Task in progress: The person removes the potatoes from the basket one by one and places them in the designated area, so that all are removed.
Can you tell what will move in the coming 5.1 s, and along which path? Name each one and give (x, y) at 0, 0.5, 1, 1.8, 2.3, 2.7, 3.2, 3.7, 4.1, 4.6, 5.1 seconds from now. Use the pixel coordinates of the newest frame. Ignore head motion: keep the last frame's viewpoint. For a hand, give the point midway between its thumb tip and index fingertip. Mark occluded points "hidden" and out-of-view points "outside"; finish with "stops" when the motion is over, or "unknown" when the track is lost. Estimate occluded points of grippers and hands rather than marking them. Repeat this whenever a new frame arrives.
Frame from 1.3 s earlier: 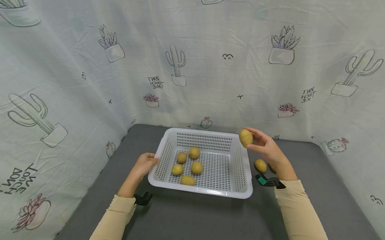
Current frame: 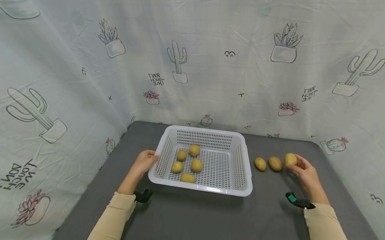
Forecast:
right hand: (291, 159) (292, 165) (293, 165) (296, 164) (298, 155) (287, 145) (264, 135) (231, 131) (213, 127) (199, 130) (195, 142)

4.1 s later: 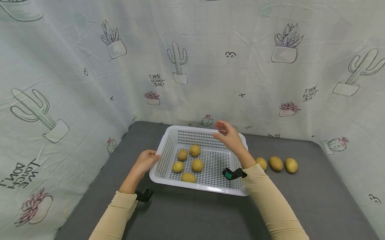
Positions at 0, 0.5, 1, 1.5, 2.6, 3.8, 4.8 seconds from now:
golden yellow potato: (195, 151) (195, 151) (195, 151) (195, 150) (195, 151) (198, 137) (206, 137)
right hand: (213, 127) (200, 130) (196, 142) (195, 147) (191, 152) (194, 136) (203, 137)

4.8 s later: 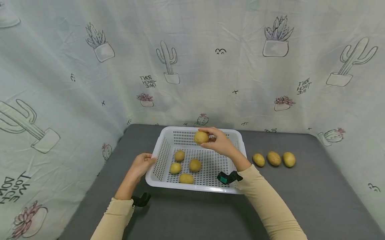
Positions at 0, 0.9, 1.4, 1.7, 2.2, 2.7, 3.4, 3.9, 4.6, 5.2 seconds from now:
golden yellow potato: (202, 137) (231, 136) (259, 140) (269, 147) (284, 151) (298, 156) (305, 162) stops
right hand: (198, 137) (230, 136) (259, 139) (269, 146) (285, 150) (300, 156) (307, 162) (305, 163) (308, 163) (315, 157)

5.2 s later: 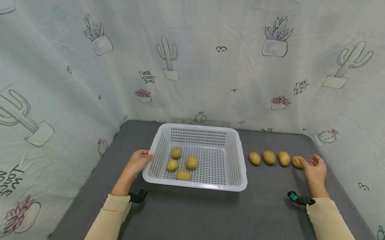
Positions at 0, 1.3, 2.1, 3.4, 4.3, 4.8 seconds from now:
right hand: (309, 157) (255, 140) (232, 131) (196, 129) (188, 154) (189, 161)

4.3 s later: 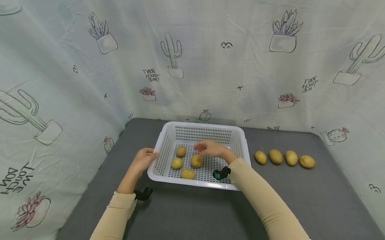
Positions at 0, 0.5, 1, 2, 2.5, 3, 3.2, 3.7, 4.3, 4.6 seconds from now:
round yellow potato: (197, 161) (197, 161) (196, 160) (196, 156) (196, 150) (201, 139) (203, 137) (212, 134) (242, 139) (255, 149)
right hand: (193, 153) (193, 160) (193, 162) (193, 157) (193, 151) (197, 140) (200, 137) (209, 133) (240, 138) (253, 149)

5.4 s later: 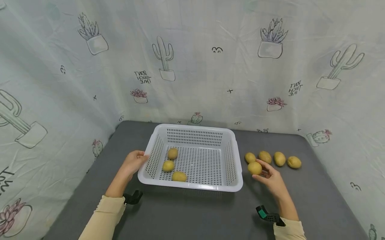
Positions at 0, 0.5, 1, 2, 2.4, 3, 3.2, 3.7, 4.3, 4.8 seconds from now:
round yellow potato: (254, 169) (254, 176) stops
right hand: (254, 168) (253, 175) (252, 178) (258, 175) (259, 169) (244, 159) (237, 151) (214, 137) (191, 132) (179, 143)

